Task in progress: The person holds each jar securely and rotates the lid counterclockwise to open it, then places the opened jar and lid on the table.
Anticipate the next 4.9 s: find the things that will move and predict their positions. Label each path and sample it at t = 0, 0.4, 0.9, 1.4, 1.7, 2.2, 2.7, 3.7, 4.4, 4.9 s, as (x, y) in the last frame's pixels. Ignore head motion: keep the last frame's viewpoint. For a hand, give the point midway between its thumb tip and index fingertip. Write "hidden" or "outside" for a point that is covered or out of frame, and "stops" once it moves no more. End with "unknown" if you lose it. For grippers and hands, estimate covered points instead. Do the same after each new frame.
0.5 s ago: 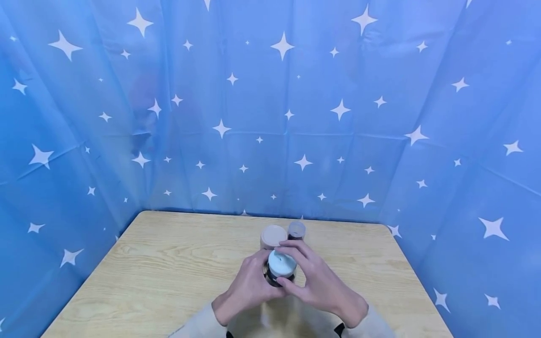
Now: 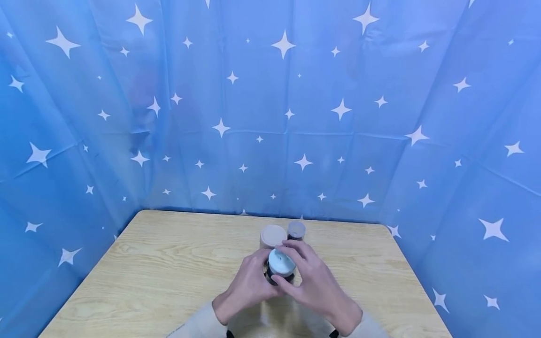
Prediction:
right hand: (281, 263) (282, 264) (282, 265) (282, 266) (283, 267) (287, 274) (288, 274) (283, 265) stops

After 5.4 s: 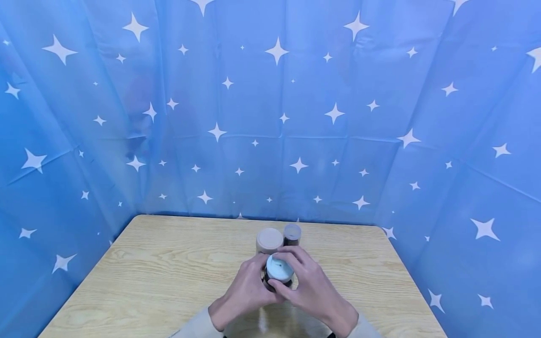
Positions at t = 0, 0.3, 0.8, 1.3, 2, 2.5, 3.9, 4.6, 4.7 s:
right hand: (279, 271) (279, 271) (284, 277) (285, 279) (283, 275) (280, 269) (281, 272) (286, 282) (286, 282)

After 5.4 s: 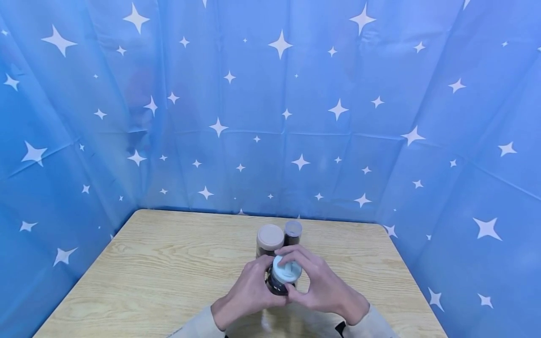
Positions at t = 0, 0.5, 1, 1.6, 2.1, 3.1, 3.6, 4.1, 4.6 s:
small glass jar with dark contents: (278, 283) (278, 280) (277, 278) (276, 275) (276, 275) (274, 274) (274, 273) (266, 271) (253, 266)
light blue lid: (287, 269) (291, 262) (299, 256) (317, 253) (326, 254) (337, 263) stops
left hand: (294, 281) (294, 281) (290, 278) (289, 277) (289, 277) (287, 276) (287, 275) (279, 274) (265, 269)
right hand: (290, 277) (294, 269) (303, 261) (319, 255) (326, 252) (337, 263) (336, 262) (335, 256) (333, 252)

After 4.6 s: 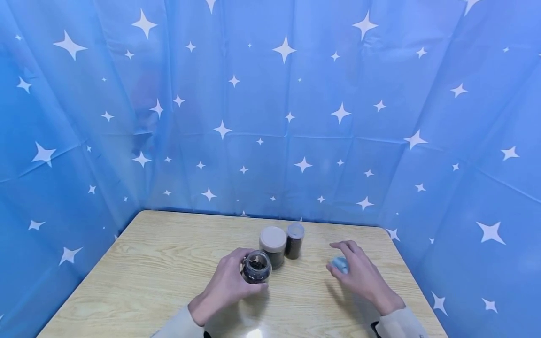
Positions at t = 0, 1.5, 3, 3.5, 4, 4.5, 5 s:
small glass jar with dark contents: (255, 268) (224, 255) (217, 253) stops
left hand: (268, 271) (234, 257) (226, 246) (237, 241) (255, 245) (267, 246) (273, 246)
right hand: (336, 254) (319, 256) (301, 257) (299, 256) (297, 255) (295, 254) (292, 251)

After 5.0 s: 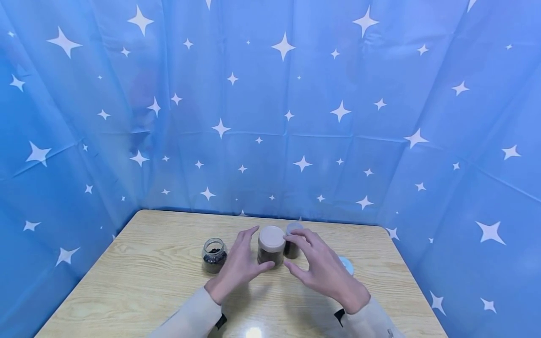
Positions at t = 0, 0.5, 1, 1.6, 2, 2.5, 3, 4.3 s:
wide clear jar with dark contents: (270, 254) (270, 254) (271, 253) (271, 253) (270, 255) (271, 258) (271, 262) (272, 270)
beige lid: (272, 238) (272, 238) (272, 238) (272, 238) (272, 241) (273, 243) (276, 247) (281, 255)
left hand: (272, 246) (273, 244) (279, 244) (279, 248) (279, 250) (280, 254) (284, 257) (291, 265)
right hand: (291, 251) (291, 247) (291, 246) (287, 249) (287, 251) (285, 249) (280, 249) (281, 254)

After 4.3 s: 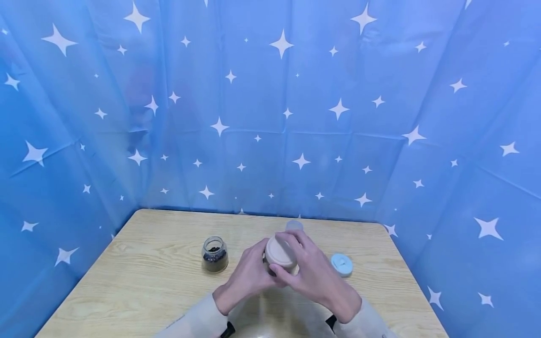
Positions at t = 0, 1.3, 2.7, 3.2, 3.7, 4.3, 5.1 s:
wide clear jar with dark contents: (272, 268) (276, 269) (273, 276) (274, 280) (276, 280) (277, 285) (274, 281)
beige lid: (281, 253) (284, 258) (283, 263) (284, 266) (286, 266) (288, 271) (285, 267)
left hand: (291, 263) (293, 269) (292, 274) (294, 274) (297, 276) (301, 278) (295, 275)
right hand: (280, 251) (278, 259) (276, 265) (277, 268) (280, 270) (284, 278) (283, 272)

